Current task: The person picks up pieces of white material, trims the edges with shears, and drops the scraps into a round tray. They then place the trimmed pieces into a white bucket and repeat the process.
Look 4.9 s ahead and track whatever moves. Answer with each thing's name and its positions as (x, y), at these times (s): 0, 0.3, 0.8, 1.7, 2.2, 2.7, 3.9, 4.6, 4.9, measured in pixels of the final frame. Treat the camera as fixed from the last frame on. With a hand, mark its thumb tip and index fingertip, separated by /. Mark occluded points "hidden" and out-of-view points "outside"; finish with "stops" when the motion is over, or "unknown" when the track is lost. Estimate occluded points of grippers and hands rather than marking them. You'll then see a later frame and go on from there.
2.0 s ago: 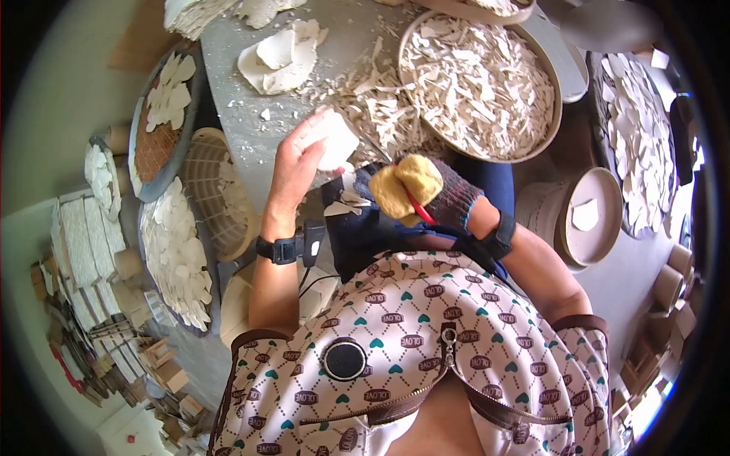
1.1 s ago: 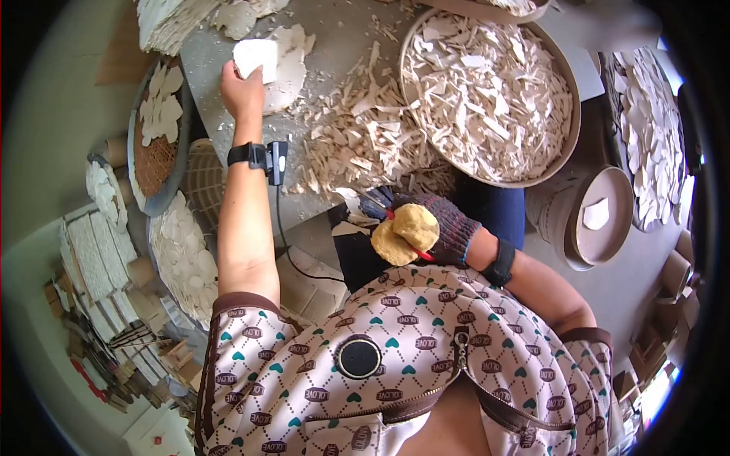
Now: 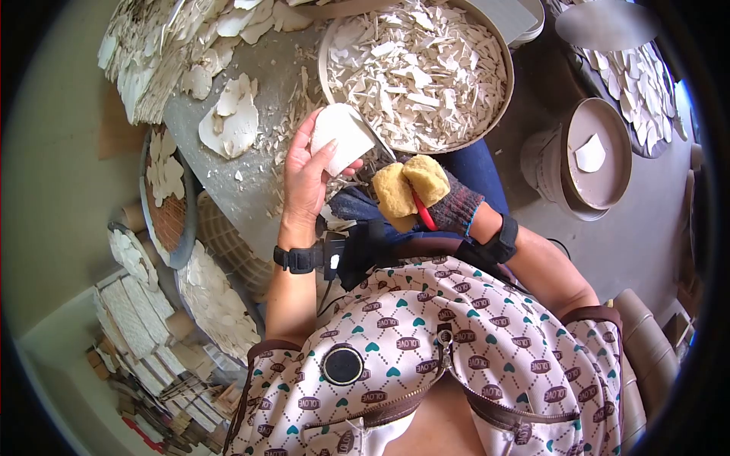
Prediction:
red-handled shears with yellow padding: (400, 170) (403, 168) (400, 172) (368, 189) (357, 181) (357, 176) (344, 210) (402, 214) (382, 206)
squarish white slice: (341, 137) (350, 139) (342, 147) (303, 157) (294, 161) (296, 161) (278, 205) hidden hidden
left hand: (335, 143)/(324, 111) (342, 144)/(337, 112) (329, 147)/(318, 126) (295, 160)/(275, 143) (289, 165)/(269, 153) (291, 164)/(271, 142) (272, 201)/(268, 180) (450, 169)/(476, 35) (259, 82)/(245, 67)
right hand: (393, 213)/(383, 188) (395, 205)/(387, 183) (390, 203)/(383, 187) (367, 221)/(351, 201) (357, 210)/(345, 194) (361, 203)/(349, 195) (348, 253)/(331, 228) (379, 228)/(373, 217) (390, 221)/(383, 210)

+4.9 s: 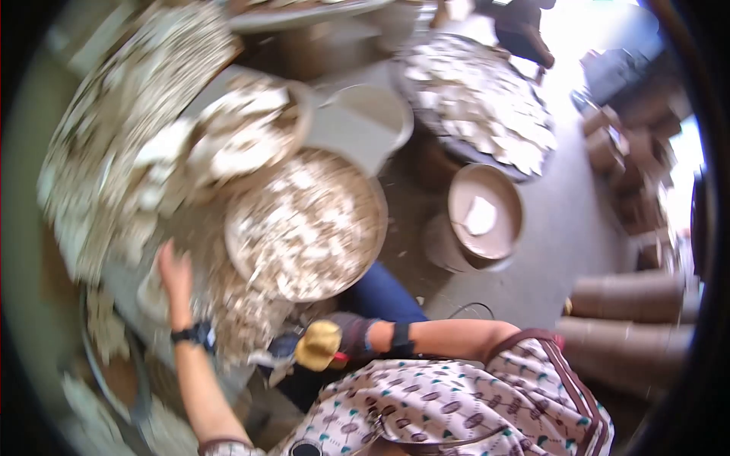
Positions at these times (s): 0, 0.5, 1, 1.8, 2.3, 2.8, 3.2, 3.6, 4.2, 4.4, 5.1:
red-handled shears with yellow padding: (308, 345) (301, 343) (279, 345) (280, 345) (275, 339) (275, 339) (277, 342) (271, 335) (266, 342) (263, 338) (274, 344)
small rounded white slice: (166, 268) (173, 267) (189, 326) (223, 338) (228, 330) (231, 331) (234, 330) (228, 330) (215, 331) (226, 334) (226, 331)
left hand: (185, 255)/(171, 241) (169, 274)/(166, 270) (191, 338)/(184, 325) (220, 341)/(205, 329) (226, 334)/(209, 322) (227, 334)/(213, 319) (231, 332)/(217, 314) (229, 331)/(216, 321) (212, 337)/(204, 323) (221, 339)/(211, 322) (223, 334)/(209, 322)
right hand: (318, 355)/(310, 348) (309, 358)/(303, 344) (287, 361)/(279, 356) (296, 371)/(278, 357) (285, 364)/(271, 352) (289, 367)/(270, 357) (281, 361)/(274, 355) (285, 363)/(268, 351) (279, 364)/(262, 354) (276, 354)/(263, 352) (283, 367)/(267, 355)

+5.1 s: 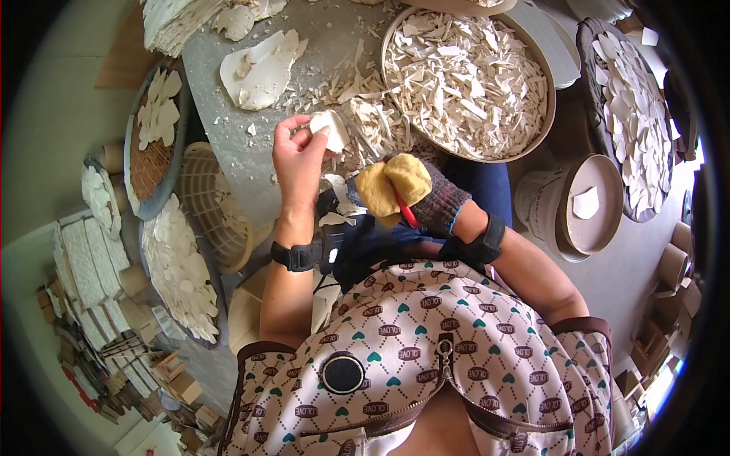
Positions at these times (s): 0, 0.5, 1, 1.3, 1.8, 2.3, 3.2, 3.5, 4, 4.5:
red-handled shears with yellow padding: (384, 171) (376, 174) (374, 187) (369, 189) (372, 186) (409, 159) (410, 172) (391, 180) (375, 172) (375, 186)
small rounded white slice: (328, 130) (327, 133) (199, 176) hidden hidden hidden hidden hidden hidden hidden
narrow white strip: hidden hidden hidden hidden hidden (324, 55) (373, 126) (347, 141) (320, 140) (250, 159)
left hand: (325, 130)/(312, 112) (320, 132)/(318, 121) (192, 155)/(186, 146) (240, 79)/(236, 64) (273, 49)/(263, 57) (313, 66)/(309, 57) (362, 120)/(354, 95) (338, 134)/(328, 111) (313, 139)/(313, 128) (241, 156)/(243, 146)
right hand: (376, 205)/(368, 180) (374, 210)/(364, 189) (373, 218)/(368, 203) (369, 209)/(365, 196) (374, 204)/(369, 197) (416, 164)/(392, 167) (402, 201)/(397, 185) (382, 221)/(372, 197) (368, 213)/(355, 188) (375, 214)/(365, 202)

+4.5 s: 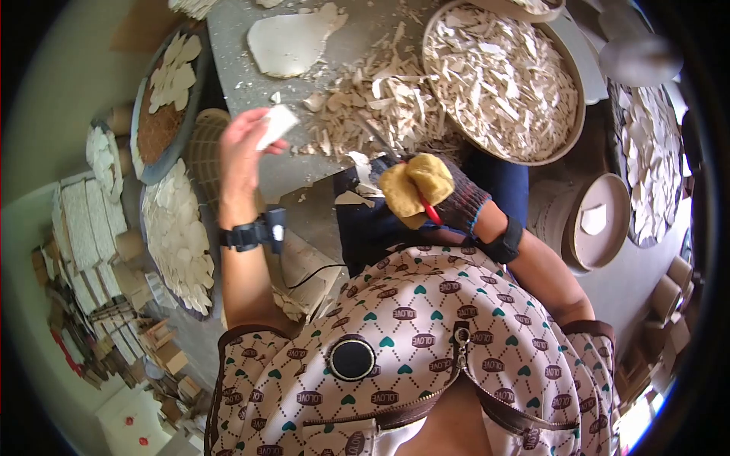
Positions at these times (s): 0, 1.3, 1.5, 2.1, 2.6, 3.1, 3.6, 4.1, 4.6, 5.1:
red-handled shears with yellow padding: (405, 170) (414, 181) (413, 182) (411, 177) (412, 180) (438, 164) (469, 156) (461, 164) (485, 184) (491, 181)
large flat white slice: (287, 43) (288, 46) (296, 44) outside stops
rough jagged white and brown piece: (330, 18) (330, 18) (330, 18) (330, 18) (309, 39) (355, 69) (395, 43) (388, 59) outside hidden
left hand: (268, 121)/(270, 111) (294, 47)/(251, 42) (267, 38)/(258, 39) (336, 15)/(325, 6) (307, 38)/(314, 34) (338, 69)/(333, 53) (382, 51)/(368, 24) (368, 48)/(366, 37) outside outside
right hand: (401, 198)/(393, 185) (415, 202)/(408, 182) (417, 204)/(409, 183) (411, 195)/(406, 182) (413, 204)/(404, 179) (442, 183)/(428, 177) (461, 188)/(444, 172) (454, 186)/(444, 184) (481, 213)/(477, 198) (484, 209)/(480, 195)

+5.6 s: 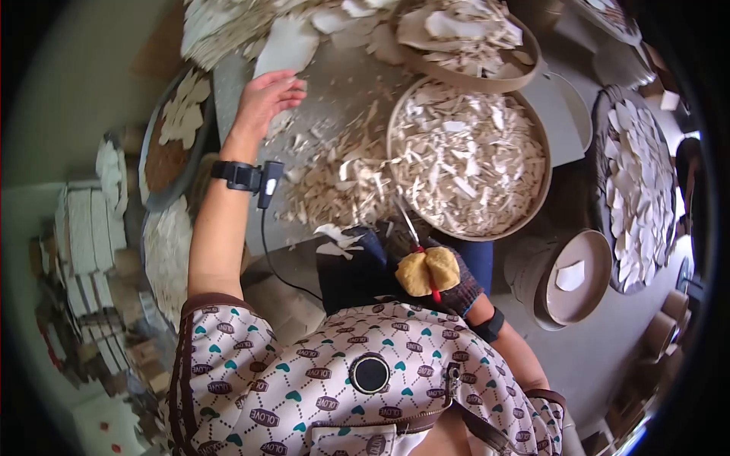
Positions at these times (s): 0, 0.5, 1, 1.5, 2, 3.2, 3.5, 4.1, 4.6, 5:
red-handled shears with yellow padding: (422, 253) (385, 253) (383, 257) (392, 256) (386, 251) (393, 236) (388, 233) (390, 226) (404, 226) (404, 227)
small rough white clump: (278, 124) (282, 123) (301, 131) hidden hidden hidden hidden hidden hidden hidden
leaf-shaped white slice: (277, 105) (277, 105) (277, 105) (277, 105) (277, 105) (352, 174) (349, 171) (357, 179) (383, 180) (377, 186)
left hand: (289, 79)/(292, 74) (280, 131)/(273, 121) (284, 130)/(293, 125) (366, 78)/(369, 63) (262, 117)/(257, 111) (347, 178)/(334, 157) (344, 172)/(337, 150) (350, 178)/(343, 155) (376, 179)/(370, 158) (372, 188)/(375, 166)
right hand: (419, 265)/(413, 259) (381, 276)/(381, 262) (380, 279)/(379, 262) (389, 271)/(390, 264) (382, 275)/(380, 257) (377, 268)/(375, 242) (374, 260)/(373, 242) (375, 255)/(373, 234) (388, 253)/(392, 231) (389, 258)/(389, 238)

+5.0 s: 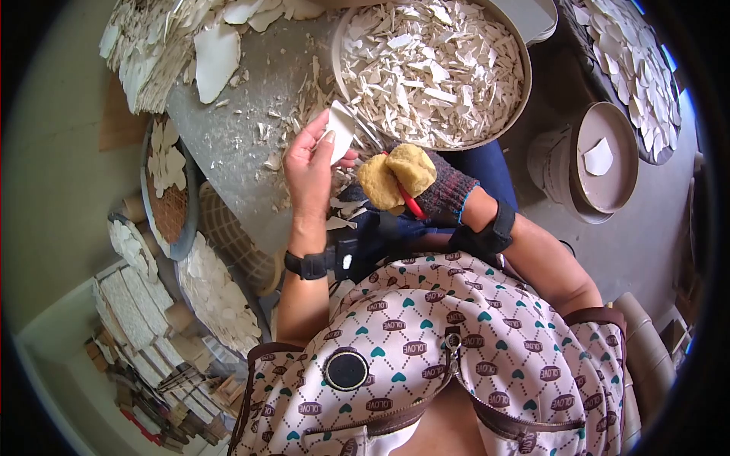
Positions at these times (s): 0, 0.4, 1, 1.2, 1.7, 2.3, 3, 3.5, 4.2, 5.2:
red-handled shears with yellow padding: (387, 161) (393, 158) (410, 164) (397, 172) (373, 190) (366, 186) (351, 176) (357, 175) (381, 186) (384, 178)
leaf-shaped white slice: (339, 132) (343, 136) (347, 105) (270, 145) hidden hidden hidden hidden hidden hidden
tiny white fragment: (235, 80) (235, 80) (235, 80) (235, 80) (233, 81) (249, 111) (301, 135) (309, 132) hidden hidden
left hand: (333, 135)/(329, 113) (334, 138)/(337, 118) (343, 105)/(329, 87) (267, 149)/(255, 132) (229, 84)/(227, 76) (242, 109)/(244, 103) (297, 141)/(295, 131) (300, 141)/(299, 134) (245, 90)/(232, 88) (255, 0)/(258, 4)
right hand: (385, 200)/(375, 179) (385, 199)/(367, 174) (404, 203)/(393, 182) (394, 197)/(388, 188) (375, 215)/(369, 204) (366, 209)/(363, 199) (350, 197)/(341, 189) (358, 215)/(347, 190) (372, 192)/(369, 193) (385, 190)/(373, 185)

